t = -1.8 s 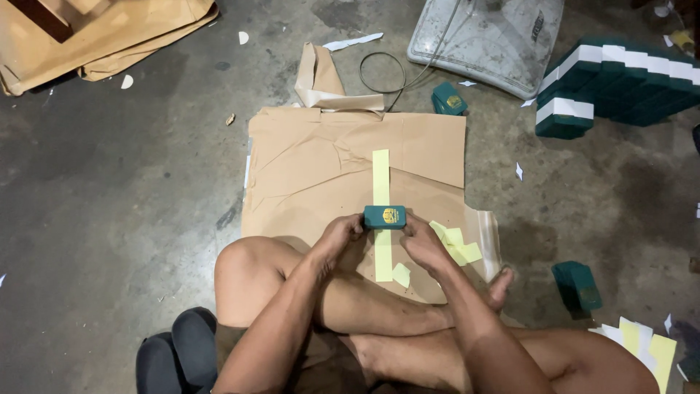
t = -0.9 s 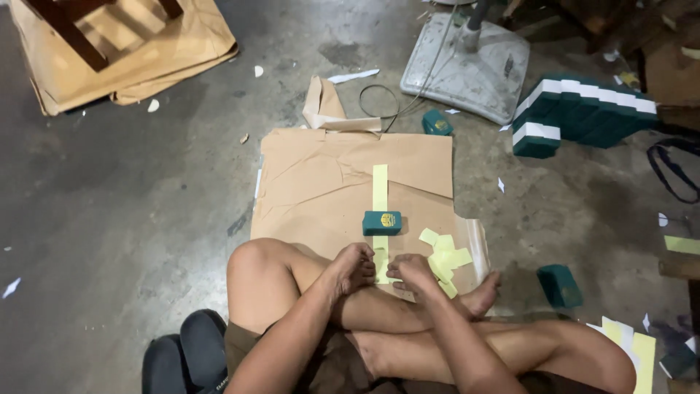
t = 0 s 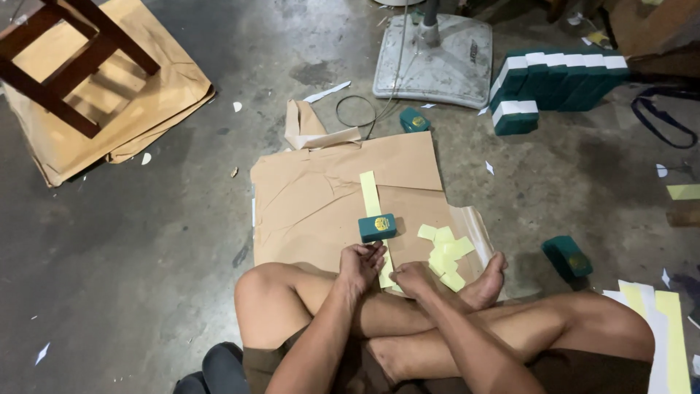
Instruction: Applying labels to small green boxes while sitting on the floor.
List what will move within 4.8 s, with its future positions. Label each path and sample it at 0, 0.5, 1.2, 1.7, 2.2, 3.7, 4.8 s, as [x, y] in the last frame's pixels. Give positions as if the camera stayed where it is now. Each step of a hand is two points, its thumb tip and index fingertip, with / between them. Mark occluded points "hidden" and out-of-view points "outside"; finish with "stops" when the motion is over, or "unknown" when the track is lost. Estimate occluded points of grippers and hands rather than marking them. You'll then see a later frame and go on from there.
left hand: [365, 251]/[372, 246] [369, 259]/[375, 253] [374, 255]/[373, 256] stops
right hand: [390, 276]/[395, 280] [391, 270]/[392, 271] [387, 256]/[385, 251] [386, 254]/[384, 255] [385, 257]/[383, 257] stops

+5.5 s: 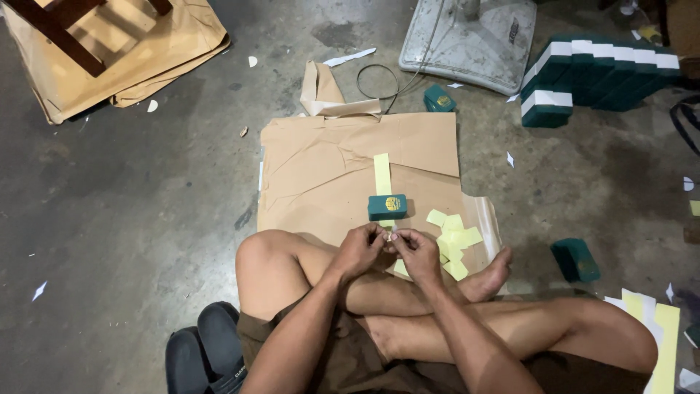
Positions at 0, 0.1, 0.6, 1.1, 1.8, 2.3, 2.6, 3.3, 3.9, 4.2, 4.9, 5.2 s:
yellow and white label strip: [384, 194] [384, 193] [377, 196] [373, 197] [375, 200] [378, 208] [377, 212] stops
left hand: [386, 234]/[384, 238] [385, 232]/[383, 237] [373, 225]/[371, 226] [368, 223]/[367, 229] [387, 236]/[384, 245] [376, 236]/[380, 242] [363, 227]/[354, 204] [368, 214]/[368, 193] [374, 204]/[368, 199] stops
right hand: [395, 237]/[393, 235] [397, 238]/[396, 237] [416, 233]/[419, 224] [385, 240]/[387, 232] [383, 246]/[383, 242] [433, 231]/[444, 215] [404, 215]/[403, 198] [397, 216]/[391, 203] [395, 208]/[391, 200] [388, 161]/[385, 141] [383, 206]/[383, 204] [384, 213]/[383, 212]

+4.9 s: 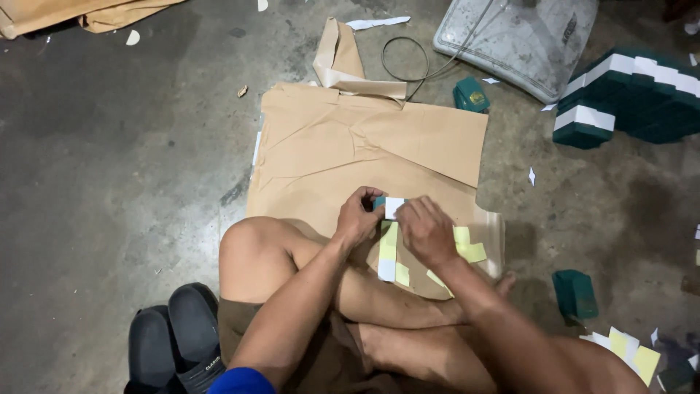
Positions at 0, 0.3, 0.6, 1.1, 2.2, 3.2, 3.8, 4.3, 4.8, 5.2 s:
yellow and white label strip: [390, 224] [395, 227] [397, 224] [400, 233] [395, 240] [392, 225] [392, 219] [391, 216] [394, 213] [394, 209]
left hand: [385, 208]/[380, 195] [387, 208]/[384, 195] [386, 221]/[401, 204] [397, 222]/[403, 210] [392, 227]/[398, 215] [383, 232]/[384, 221] [380, 232]/[387, 217] [381, 227]/[386, 217] [392, 227]/[384, 220] [390, 219]/[382, 210]
right hand: [401, 216]/[401, 214] [401, 225]/[400, 223] [405, 225]/[403, 221] [409, 238]/[410, 230] [416, 259]/[405, 243] [404, 239]/[400, 233] [404, 231]/[401, 227] [403, 229]/[401, 223] [401, 215]/[404, 211] [400, 209]/[404, 206]

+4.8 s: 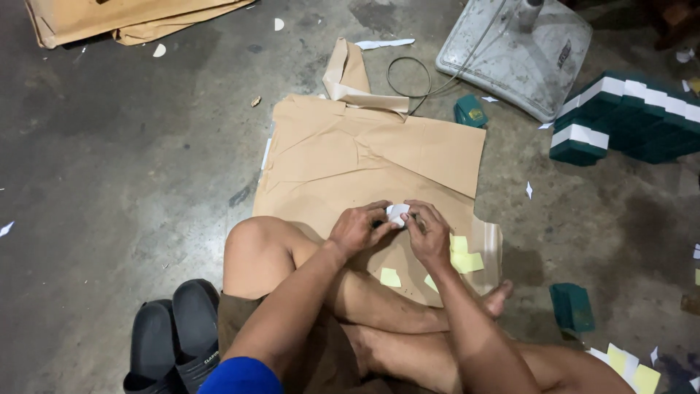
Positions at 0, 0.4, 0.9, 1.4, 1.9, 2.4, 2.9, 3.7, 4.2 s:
small green box with yellow logo: [398, 214] [396, 213] [398, 212] [405, 208] [407, 214] [408, 217] [413, 224] [521, 181] [632, 177]
yellow and white label strip: [397, 213] [397, 210] [395, 209] [398, 201] [398, 214] [398, 225] [407, 222] [522, 179] [637, 168]
left hand: [395, 226]/[387, 221] [394, 219]/[386, 211] [393, 207]/[379, 213] [399, 235]/[400, 203] [395, 218]/[394, 211] [401, 236]/[398, 212] [398, 238]/[412, 199] [392, 269]/[366, 200] [390, 268]/[369, 199]
right hand: [404, 215]/[407, 212] [403, 211]/[407, 207] [401, 207]/[414, 202] [403, 211]/[423, 205] [403, 212]/[422, 206] [406, 216]/[418, 202] [403, 247]/[418, 205] [536, 191]/[527, 190] [650, 177]/[639, 187]

